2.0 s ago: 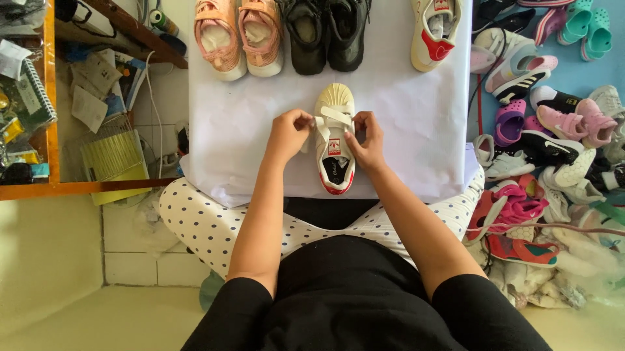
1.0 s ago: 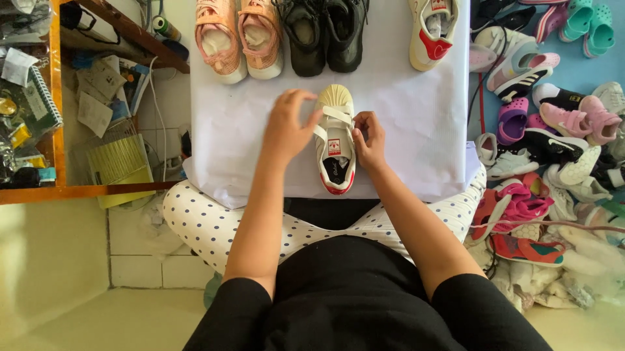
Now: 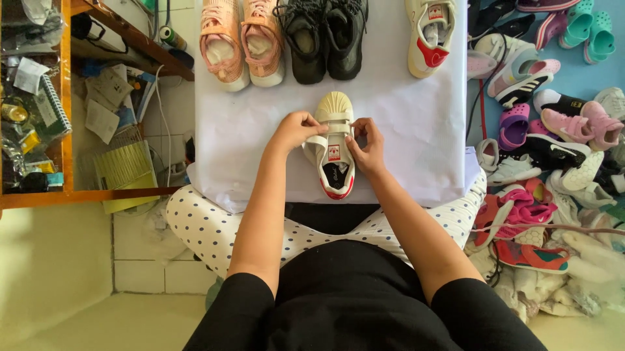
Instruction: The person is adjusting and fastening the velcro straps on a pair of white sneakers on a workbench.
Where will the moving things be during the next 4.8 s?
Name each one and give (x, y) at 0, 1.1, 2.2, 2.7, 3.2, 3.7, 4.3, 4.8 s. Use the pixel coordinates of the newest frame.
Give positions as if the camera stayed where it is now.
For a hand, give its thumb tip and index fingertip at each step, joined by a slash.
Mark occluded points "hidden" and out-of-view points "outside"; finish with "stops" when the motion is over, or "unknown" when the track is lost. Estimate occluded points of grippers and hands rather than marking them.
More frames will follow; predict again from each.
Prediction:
white velcro sneaker with red heel: (335, 145) (334, 148) (332, 142) (331, 133) (332, 140) stops
left hand: (328, 130)/(319, 130) (302, 141)/(310, 152) (281, 123)/(278, 125) (360, 160)/(348, 151) (289, 123)/(280, 119) (329, 133)/(330, 130) (330, 143)/(329, 143) (340, 147)/(337, 144)
right hand: (346, 136)/(353, 125) (348, 173)/(354, 151) (348, 170)/(354, 146) (347, 163)/(354, 145) (356, 152)/(356, 147) (355, 143)/(354, 145) stops

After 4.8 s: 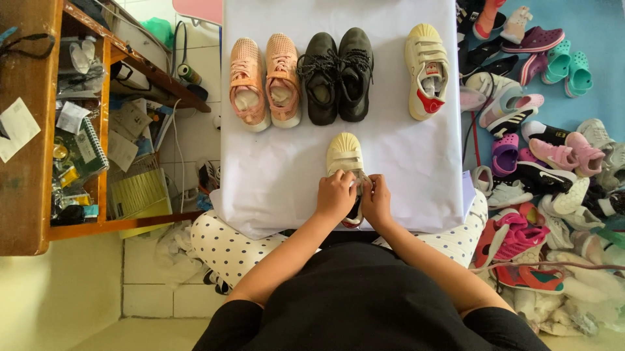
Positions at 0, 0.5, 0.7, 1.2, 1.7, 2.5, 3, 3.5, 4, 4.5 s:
left hand: (355, 185)/(352, 182) (364, 183)/(355, 179) (367, 180)/(359, 177) (359, 184)/(358, 178) (361, 183)/(357, 177) (363, 184)/(361, 179) (359, 186)/(358, 179) (360, 186)/(363, 179) (363, 184)/(365, 174) (364, 186)/(364, 173)

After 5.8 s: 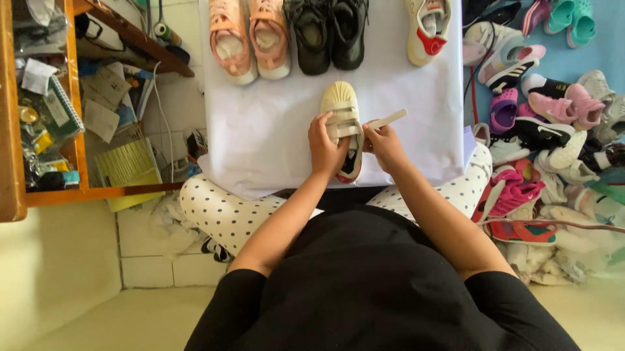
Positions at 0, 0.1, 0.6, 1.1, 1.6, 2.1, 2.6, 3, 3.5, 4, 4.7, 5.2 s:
left hand: (347, 133)/(331, 113) (346, 134)/(331, 115) (341, 139)/(331, 115) (340, 141)/(322, 117) (345, 116)/(339, 124) (322, 126)/(322, 136) (319, 134)/(319, 142) (320, 134)/(320, 141) (320, 135)/(317, 144) (323, 141)/(318, 144) (301, 142)/(301, 141) (288, 135)/(286, 126)
right hand: (363, 125)/(362, 126) (363, 126)/(362, 128) (371, 126)/(368, 132) (373, 124)/(376, 129) (351, 128)/(354, 127) (353, 142)/(361, 126) (354, 139)/(347, 127) (355, 140)/(347, 129) (355, 139)/(346, 135) (352, 140)/(349, 140) (357, 161)/(360, 142) (350, 183)/(350, 168)

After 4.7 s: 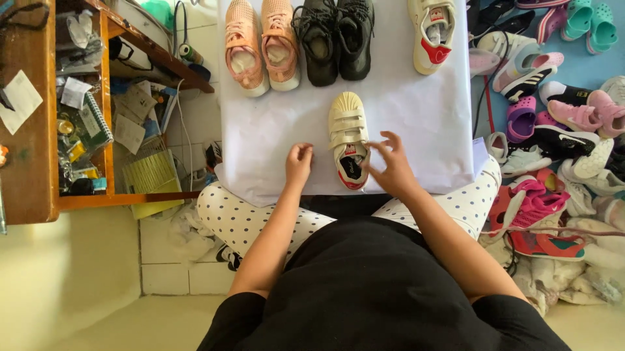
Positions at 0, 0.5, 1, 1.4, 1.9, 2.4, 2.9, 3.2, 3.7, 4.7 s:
white velcro sneaker with red heel: (349, 139) (350, 138) (401, 47) (393, 21) (394, 25) (398, 28) (400, 30) (404, 33) stops
white velcro sneaker with red heel: (432, 27) (432, 27) (432, 27) (432, 27) (432, 27) (432, 27) (432, 27) (421, 6) (434, 8) (423, 39)
left hand: (311, 149)/(311, 148) (298, 142)/(296, 133) stops
right hand: (364, 165)/(366, 146) (357, 187)/(357, 172) (386, 102)/(393, 72) (387, 63)/(393, 47) (394, 71)/(401, 57) (399, 67)/(403, 52) (393, 69)/(398, 54) (409, 67)/(422, 36) (426, 66)/(444, 47) (360, 142)/(357, 130)

